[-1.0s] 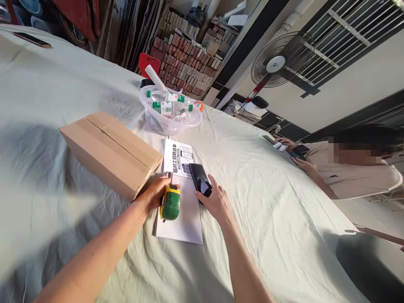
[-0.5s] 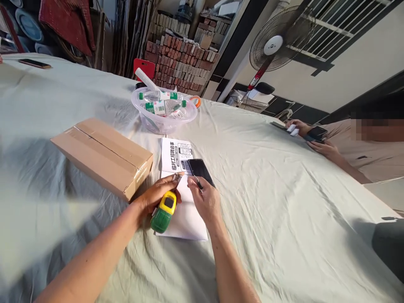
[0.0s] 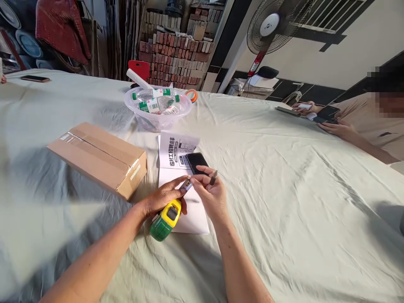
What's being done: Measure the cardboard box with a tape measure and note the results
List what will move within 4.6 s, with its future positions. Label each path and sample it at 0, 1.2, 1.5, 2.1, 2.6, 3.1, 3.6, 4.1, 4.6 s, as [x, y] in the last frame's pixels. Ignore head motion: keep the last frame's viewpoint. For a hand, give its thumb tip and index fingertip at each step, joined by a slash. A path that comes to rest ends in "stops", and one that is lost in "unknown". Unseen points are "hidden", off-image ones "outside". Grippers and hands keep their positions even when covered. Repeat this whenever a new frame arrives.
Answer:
yellow and green tape measure: [166, 220] [145, 202] [136, 201] [147, 203] stops
clear ballpoint pen: [213, 178] [224, 184] [246, 184] [211, 167] [187, 173] [185, 174] stops
left hand: [188, 189]/[190, 179] [158, 179]/[160, 182] [151, 178]/[152, 180] [154, 178]/[156, 177] [152, 180]/[153, 180] stops
right hand: [193, 179]/[196, 169] [217, 175]/[224, 159] [256, 172]/[216, 165] [180, 162]/[178, 163] [168, 169]/[168, 172] stops

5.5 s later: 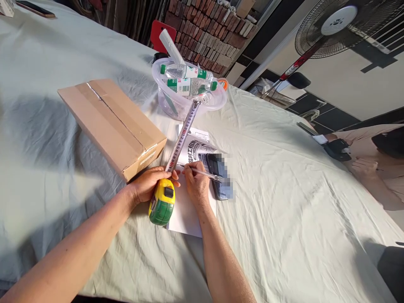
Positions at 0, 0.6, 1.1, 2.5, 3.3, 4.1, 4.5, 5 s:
yellow and green tape measure: [162, 202] [162, 201] [162, 202] [152, 233] [94, 247] outside outside outside
clear ballpoint pen: [205, 173] [205, 173] [208, 174] hidden [157, 194] [166, 199] stops
brown cardboard box: [114, 129] [114, 129] [114, 129] [114, 129] [114, 129] [118, 152] [115, 162] [122, 155]
left hand: [172, 174]/[175, 176] [172, 174]/[175, 177] [171, 174]/[175, 177] [185, 209]/[185, 219] [102, 205]/[98, 204] [93, 289]/[95, 297] outside [101, 284]/[104, 296]
right hand: [187, 166]/[186, 169] [189, 167]/[188, 169] [192, 168]/[189, 170] [188, 168]/[185, 168] [134, 197]/[156, 174] [149, 201]/[164, 182] [151, 200]/[162, 184] [152, 198]/[166, 181]

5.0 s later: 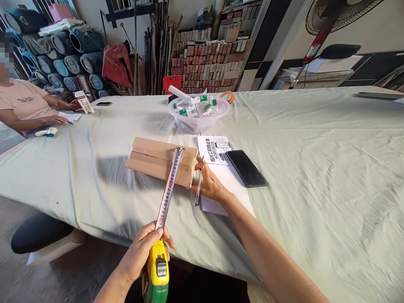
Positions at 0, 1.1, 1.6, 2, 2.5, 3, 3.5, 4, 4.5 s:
yellow and green tape measure: [157, 272] [151, 272] [104, 225] [99, 187] [128, 227] [169, 247] [170, 257] [183, 217] [195, 193]
clear ballpoint pen: [199, 185] [202, 184] [216, 182] [218, 184] [213, 178] [217, 172] [211, 179] [227, 172] [234, 170]
brown cardboard box: [162, 162] [162, 160] [168, 166] [172, 169] [171, 161] [173, 150] [175, 150] [151, 144] [151, 144]
left hand: [164, 227]/[167, 238] [160, 226]/[163, 237] [136, 201]/[130, 209] [130, 174]/[126, 181] [152, 192]/[149, 203] [174, 203]/[175, 214] [176, 208]/[178, 221] [191, 180]/[192, 190] [202, 168]/[207, 171]
right hand: [187, 187]/[193, 172] [188, 187]/[196, 170] [199, 183]/[203, 169] [200, 183]/[200, 166] [198, 173]/[204, 168] [203, 164]/[205, 167] [195, 168]/[203, 165] [215, 156]/[213, 154] [213, 163]/[212, 160]

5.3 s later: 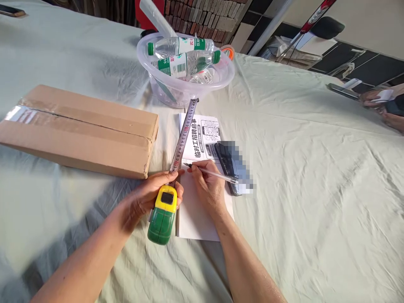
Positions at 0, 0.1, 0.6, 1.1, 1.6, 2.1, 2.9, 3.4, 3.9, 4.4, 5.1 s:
yellow and green tape measure: [163, 215] [163, 215] [162, 215] [162, 215] [161, 215] [161, 216] [161, 216] [161, 215] [159, 217] [166, 227] outside
clear ballpoint pen: [212, 173] [212, 174] [213, 174] [214, 174] [215, 175] [217, 176] [218, 176] [217, 175] [226, 176] [211, 181] [206, 183]
left hand: [180, 172]/[182, 188] [180, 172]/[180, 191] [181, 174]/[187, 183] [180, 174]/[184, 185] [179, 175]/[186, 180] [181, 175]/[187, 181] [180, 174]/[187, 180] [180, 175]/[186, 182] [183, 180]/[191, 182] [189, 192]/[188, 193] [85, 249]/[89, 254]
right hand: [194, 167]/[193, 167] [194, 167]/[193, 167] [195, 167]/[193, 170] [195, 167]/[193, 170] [196, 167]/[194, 171] [198, 168]/[195, 171] [199, 168]/[197, 171] [199, 169]/[197, 173] [210, 162]/[205, 161] [201, 166]/[194, 165] [188, 173]/[189, 169]

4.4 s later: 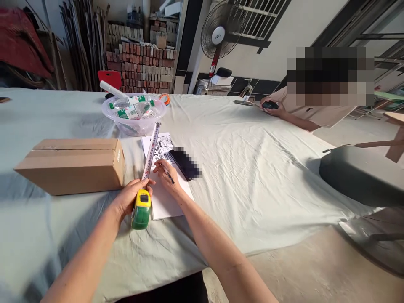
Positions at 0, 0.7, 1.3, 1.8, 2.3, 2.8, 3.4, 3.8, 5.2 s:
yellow and green tape measure: [141, 210] [65, 288] [71, 269] [68, 301] outside outside outside outside outside
clear ballpoint pen: [168, 174] [159, 172] [119, 165] [136, 181] [137, 185] [132, 196] [134, 189] [133, 191] [143, 184]
brown cardboard box: [73, 166] [73, 166] [72, 169] [106, 174] [91, 173] [87, 188] [90, 179] [89, 182] [102, 176]
left hand: [150, 181]/[153, 184] [84, 229]/[87, 233] [89, 236]/[88, 236] unknown
right hand: [158, 166]/[155, 167] [145, 168]/[149, 168] [104, 183]/[119, 157] [124, 200]/[136, 170] [121, 203]/[135, 176] [117, 216]/[127, 191] [117, 209]/[129, 183] [119, 207]/[126, 172] [130, 190]/[142, 173]

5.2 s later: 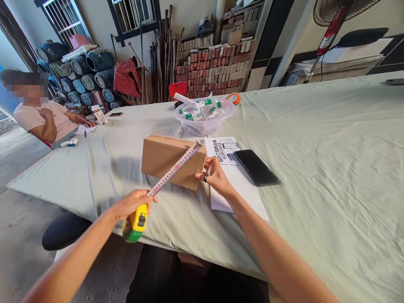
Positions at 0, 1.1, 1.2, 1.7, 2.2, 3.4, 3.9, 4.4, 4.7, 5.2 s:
yellow and green tape measure: [136, 223] [164, 240] [175, 232] [204, 192] [200, 189] stops
clear ballpoint pen: [208, 173] [194, 172] [200, 171] [246, 167] [242, 166] stops
brown cardboard box: [174, 162] [161, 155] [155, 157] stops
left hand: [155, 198]/[156, 203] [173, 204]/[174, 209] [184, 197]/[185, 204] [213, 168]/[219, 171] [210, 167]/[218, 169] [210, 168]/[216, 170] stops
right hand: [197, 174]/[208, 164] [181, 179]/[192, 168] [192, 168]/[199, 164] [224, 160]/[224, 159] [223, 164]/[223, 168] stops

